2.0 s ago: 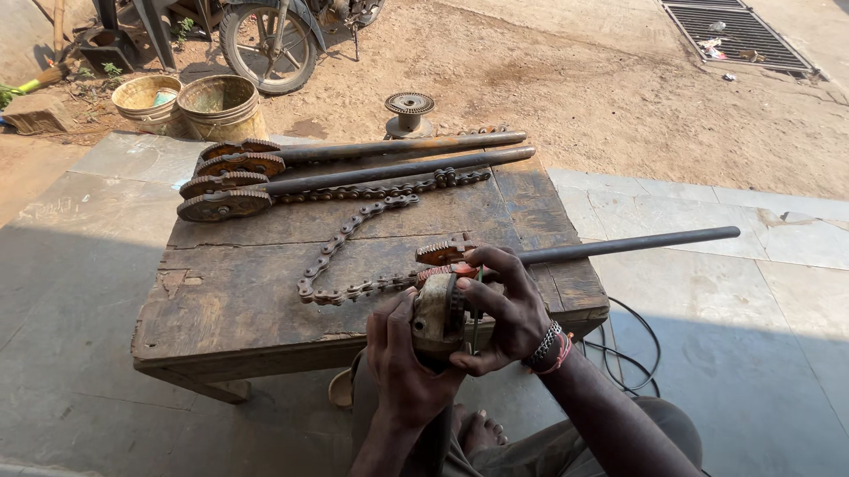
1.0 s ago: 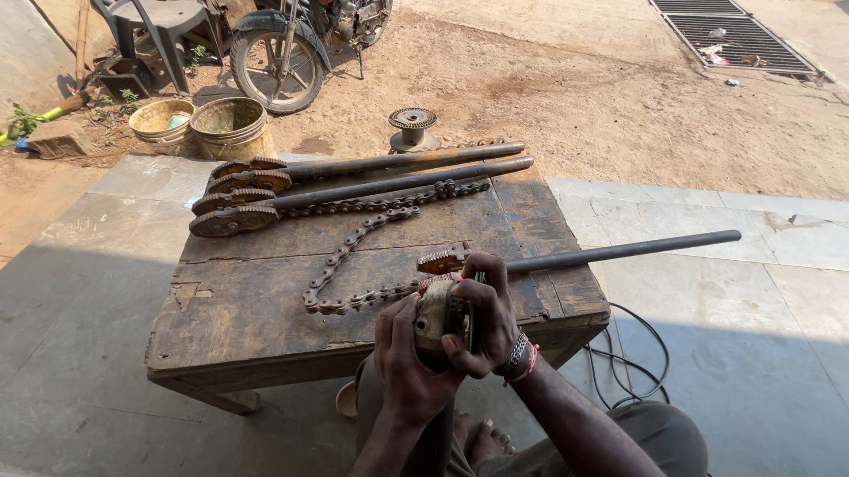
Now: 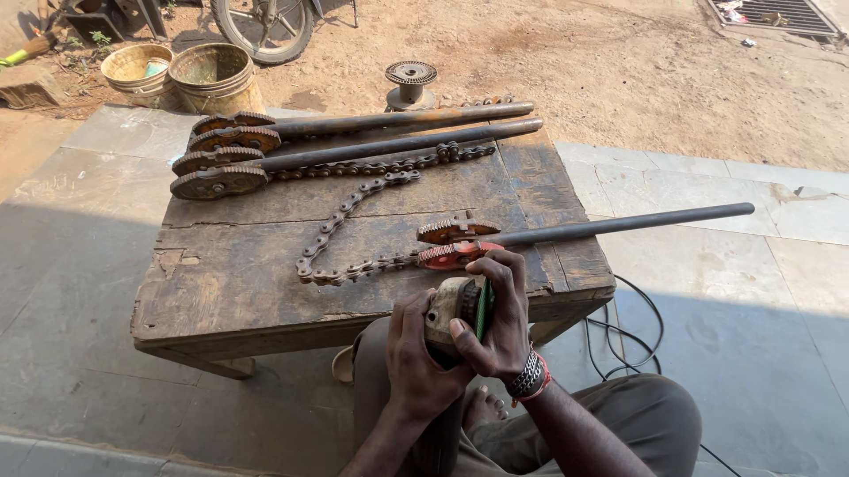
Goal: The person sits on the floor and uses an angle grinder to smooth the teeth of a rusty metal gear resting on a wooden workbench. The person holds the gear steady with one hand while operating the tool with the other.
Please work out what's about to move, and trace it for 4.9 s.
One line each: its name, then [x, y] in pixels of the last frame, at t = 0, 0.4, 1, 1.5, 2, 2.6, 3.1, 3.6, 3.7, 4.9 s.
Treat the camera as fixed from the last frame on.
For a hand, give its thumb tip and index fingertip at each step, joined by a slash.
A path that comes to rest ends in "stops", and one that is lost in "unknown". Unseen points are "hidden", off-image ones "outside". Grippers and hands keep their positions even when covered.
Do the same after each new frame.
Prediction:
angle grinder with green disc: [451, 325] [456, 338] [473, 347] [515, 354] [436, 351] [408, 314] [413, 332] [416, 342] [418, 342] [778, 301]
left hand: [480, 347]/[430, 291] [487, 361]/[437, 298] [487, 351]/[441, 297] [452, 351]/[455, 324] [412, 346]/[379, 328] [433, 326]/[384, 275] [439, 309]/[401, 260] [441, 315]/[409, 261] [443, 317]/[411, 263] [497, 439]/[496, 353]
right hand: [455, 325]/[475, 262] [456, 345]/[477, 280] [467, 371]/[493, 299] [500, 390]/[539, 300] [491, 374]/[477, 276] [411, 348]/[400, 285] [419, 293]/[420, 243] [420, 289]/[426, 242] [422, 291]/[429, 244] [763, 350]/[743, 305]

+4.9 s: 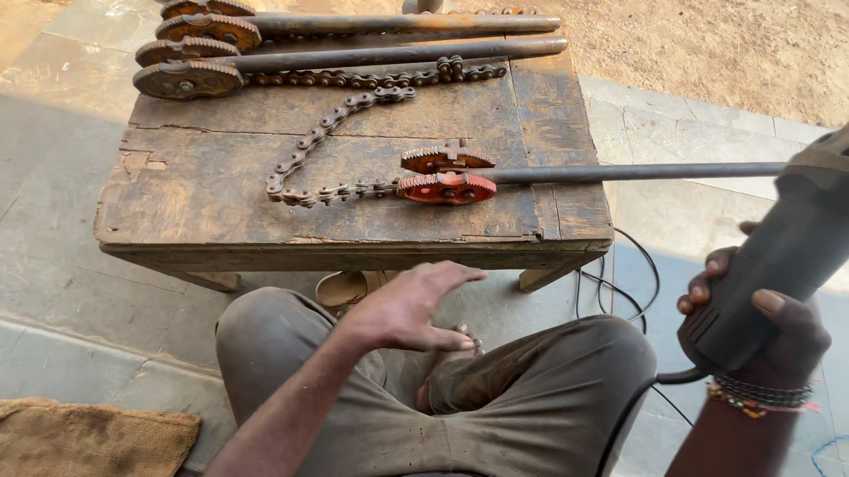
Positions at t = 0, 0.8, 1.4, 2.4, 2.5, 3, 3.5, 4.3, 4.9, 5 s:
angle grinder with green disc: [783, 252] [717, 256] [654, 260] [619, 290] [606, 278] [583, 207] [571, 189] [564, 213] [567, 224] [583, 230]
left hand: [468, 356]/[480, 279] [451, 441]/[476, 417] [542, 392]/[553, 294] [547, 383]/[555, 319] [547, 376]/[552, 319] [562, 294]/[562, 260] [566, 269]/[562, 235] [544, 301]/[542, 259] [537, 300]/[528, 252] [498, 224]/[473, 177]
right hand: [753, 299]/[745, 255] [773, 402]/[767, 441] [603, 301]/[633, 249] [638, 300]/[599, 254] [628, 292]/[594, 251] [614, 212]/[578, 199] [603, 190]/[570, 186] [607, 204]/[553, 199] [544, 232]/[559, 223] [559, 238]/[573, 233]

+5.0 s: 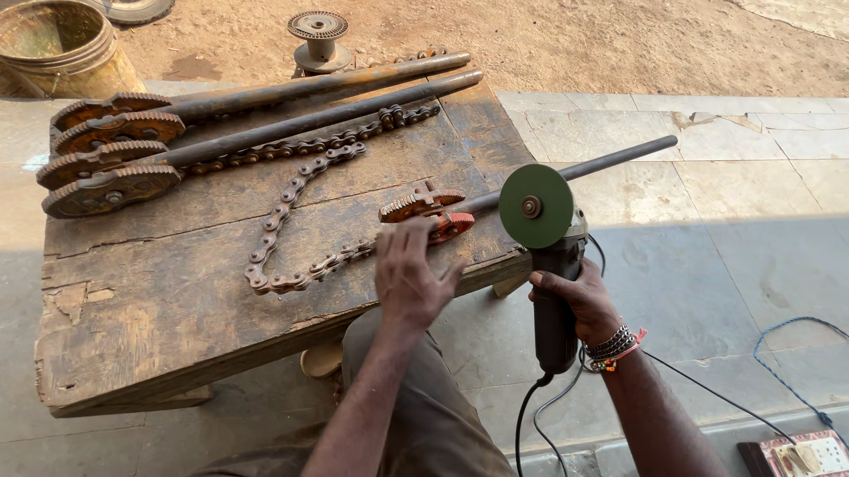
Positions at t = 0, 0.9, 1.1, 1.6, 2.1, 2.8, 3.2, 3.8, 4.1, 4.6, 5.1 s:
angle grinder with green disc: [552, 262] [534, 255] [533, 253] [527, 253] [523, 253] stops
left hand: [469, 274]/[433, 231] [420, 253]/[389, 207] [435, 250]/[390, 207] [437, 250]/[391, 204] [431, 242]/[392, 205] [433, 242]/[396, 208] stops
right hand: [535, 277]/[541, 265] [519, 273]/[527, 259] [518, 271]/[526, 259] [513, 272]/[525, 261] [510, 272]/[521, 261] [509, 273]/[519, 259] stops

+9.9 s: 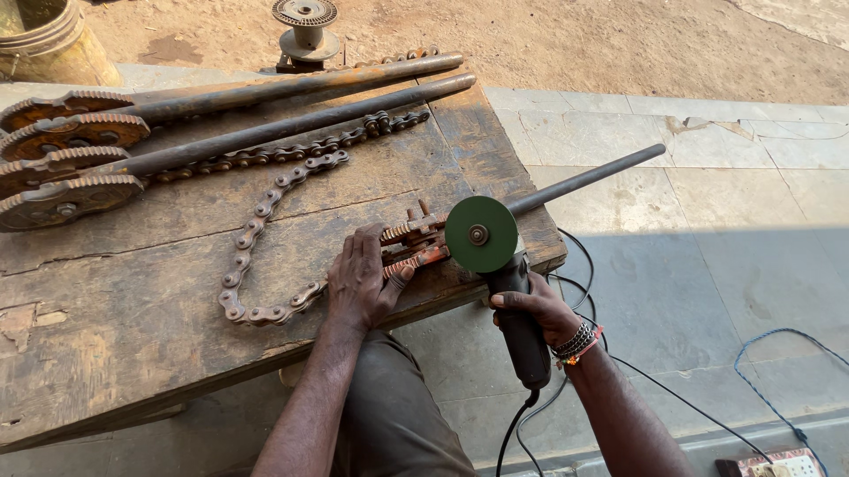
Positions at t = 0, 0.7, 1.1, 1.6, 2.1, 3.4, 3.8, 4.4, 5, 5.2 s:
angle grinder with green disc: [505, 277] [506, 283] [506, 278] [503, 279] [523, 292] [507, 279] [507, 281] [509, 276] [508, 275] [510, 283]
right hand: [498, 299]/[500, 278] [500, 303]/[500, 283] [498, 300]/[501, 280] [497, 300]/[499, 279] [511, 315]/[512, 299] [496, 301]/[496, 279] stops

